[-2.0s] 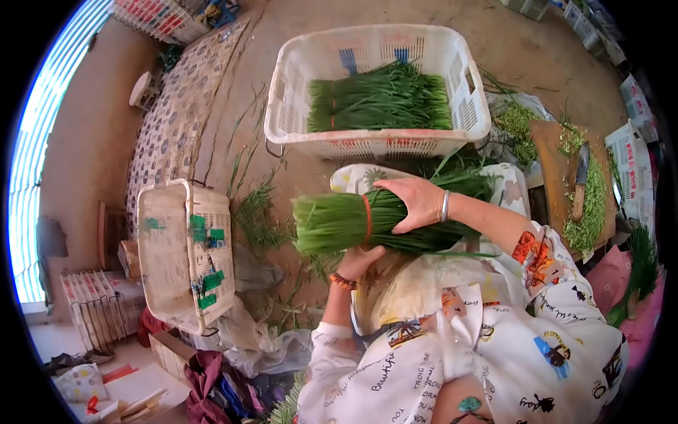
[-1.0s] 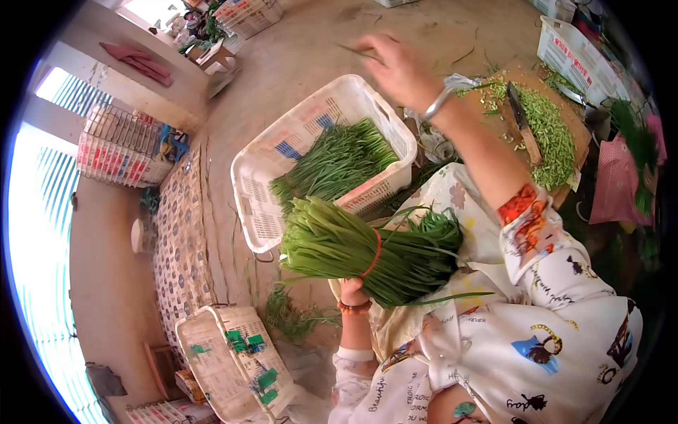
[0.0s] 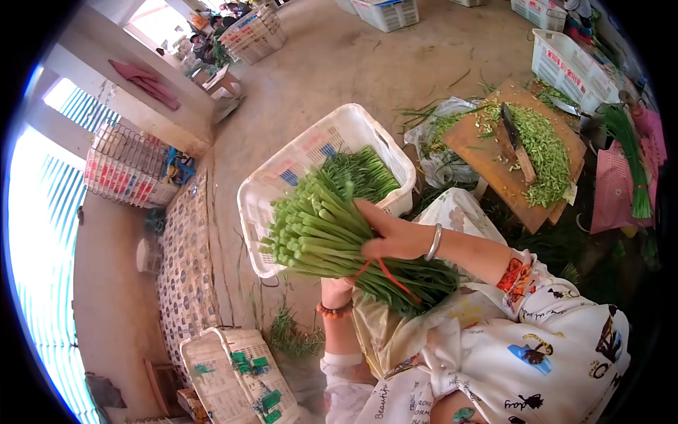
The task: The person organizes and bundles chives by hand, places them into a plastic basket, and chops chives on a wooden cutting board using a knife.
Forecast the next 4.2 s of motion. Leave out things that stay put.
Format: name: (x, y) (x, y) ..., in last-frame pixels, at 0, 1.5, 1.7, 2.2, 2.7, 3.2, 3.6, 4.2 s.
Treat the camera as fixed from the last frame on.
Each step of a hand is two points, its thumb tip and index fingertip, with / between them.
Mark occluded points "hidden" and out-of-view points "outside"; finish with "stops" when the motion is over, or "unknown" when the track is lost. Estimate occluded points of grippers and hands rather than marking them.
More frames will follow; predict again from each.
chive bundle tied with red band: (355, 246) (365, 261) (366, 260) (370, 260) (376, 263) (381, 269) (369, 272) (370, 270)
left hand: (353, 276)/(341, 235) (361, 286)/(350, 247) (362, 287)/(351, 247) (371, 286)/(361, 247) (385, 286)/(367, 244) (366, 290)/(353, 247) (345, 296)/(343, 253) (348, 291)/(345, 252)
right hand: (359, 258)/(340, 205) (350, 179)/(349, 181) (341, 184)/(341, 184) (355, 180)/(355, 183) (370, 173)/(368, 177) outside (380, 206)/(365, 196) (359, 244)/(349, 233)

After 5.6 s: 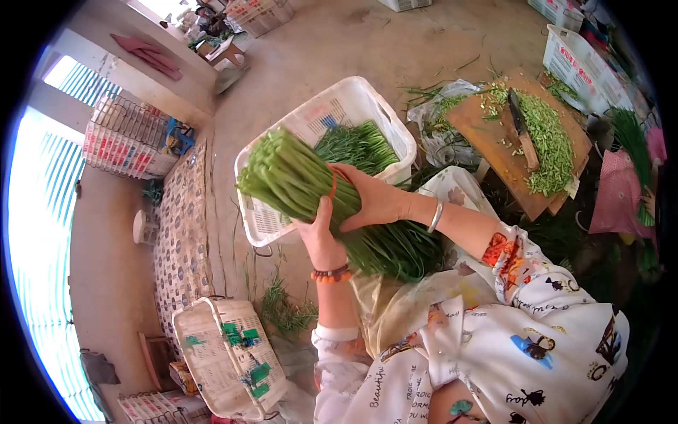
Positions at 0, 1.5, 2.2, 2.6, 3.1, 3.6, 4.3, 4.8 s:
chive bundle tied with red band: (337, 207) (290, 212) (277, 135) (278, 143) (292, 161) (303, 163) (316, 160) (316, 154)
left hand: (323, 199)/(304, 184) (290, 216)/(278, 202) (281, 193)/(283, 192) (291, 174)/(290, 173) (295, 180)/(289, 183) (291, 181)/(289, 183) (292, 176)/(285, 172) (350, 155)/(343, 149)
right hand: (345, 230)/(330, 165) (331, 238)/(294, 178) (299, 129)/(279, 120) (288, 140)/(269, 140) (290, 160)/(277, 164) (302, 167)/(286, 166) (323, 153)/(316, 150) (332, 131)/(328, 127)

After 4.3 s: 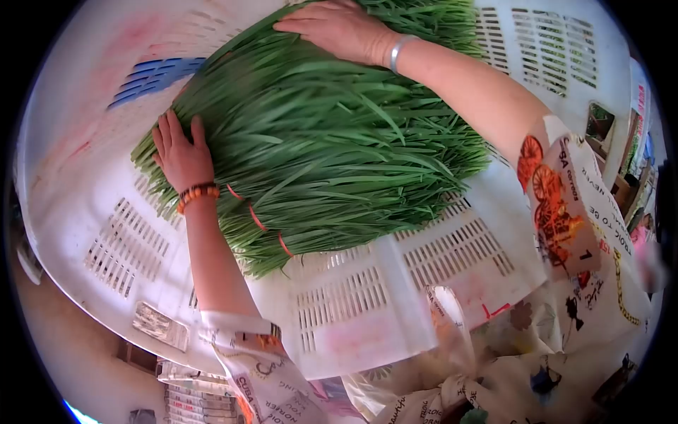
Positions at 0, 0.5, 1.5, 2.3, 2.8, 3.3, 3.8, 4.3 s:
chive bundle tied with red band: (291, 74) (303, 62) (303, 62) hidden hidden hidden hidden hidden
left hand: (197, 122)/(169, 111) (434, 96)/(410, 63) outside outside outside unknown
right hand: (305, 39)/(279, 27) (420, 5)/outside unknown

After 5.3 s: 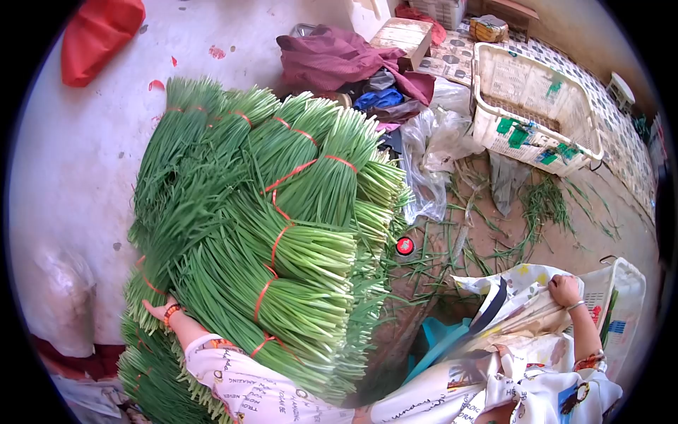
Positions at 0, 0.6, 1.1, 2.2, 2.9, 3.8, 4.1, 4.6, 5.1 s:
chive bundle tied with red band: (161, 265) (302, 47) (622, 263) hidden outside (551, 423) stops
left hand: (140, 297)/(149, 295) (553, 95)/outside (642, 281)/(643, 208) unknown
right hand: (551, 284)/(554, 286) (603, 267)/(604, 248) (624, 276)/(635, 252) (548, 381)/(550, 374) outside outside outside outside outside

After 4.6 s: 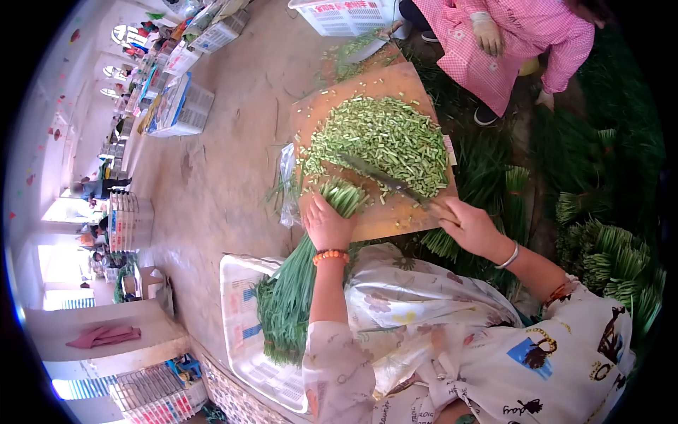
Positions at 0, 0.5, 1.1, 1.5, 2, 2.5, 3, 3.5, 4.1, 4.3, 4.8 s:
chive bundle tied with red band: (312, 249) (305, 236) (307, 228) (313, 226) (315, 232) (284, 289) (312, 367) (312, 414) (297, 415) (299, 411) (318, 408)
knife with wooden handle: (394, 183) (363, 195) (343, 180) (342, 183) (345, 185) (362, 182) stops
left hand: (354, 213)/(315, 193) (340, 207)/(307, 187) (338, 201)/(319, 190) (339, 200)/(319, 187) (343, 201)/(321, 189) (295, 281)/(261, 270) (317, 412)/(321, 388) outside/(303, 407) outside/(302, 419) (334, 416)/(340, 394) outside/(303, 405)
right hand: (447, 224)/(453, 205) (414, 225)/(407, 203) (389, 210)/(394, 198) (360, 199)/(367, 189) (364, 202)/(370, 192) (359, 252)/(367, 268) (303, 364)/(301, 378) (360, 394)/(364, 387) (324, 423)/(315, 402) (321, 422)/(313, 401) (370, 417)/(359, 420)

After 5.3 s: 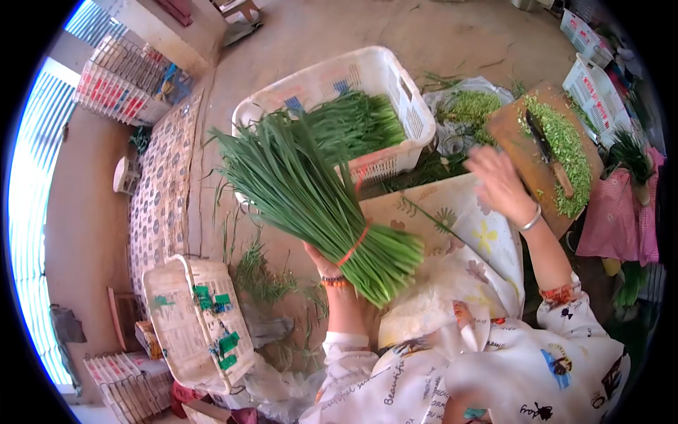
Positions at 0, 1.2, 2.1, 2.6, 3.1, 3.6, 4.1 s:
chive bundle tied with red band: (323, 207) (430, 134) (338, 202) (338, 222) (343, 223) (331, 214) (345, 210)
left hand: (304, 241)/(324, 203) (370, 193)/(380, 187) (310, 222)/(322, 223) (319, 235)/(331, 238) (326, 236)/(336, 236) (312, 245)/(315, 237) (317, 261)/(314, 248)
right hand: (471, 183)/(471, 171) (457, 206)/(432, 175) (392, 201)/(379, 184) (387, 210)/(380, 207) (381, 207)/(378, 212) (441, 214)/(435, 233) (472, 140)/(465, 131)

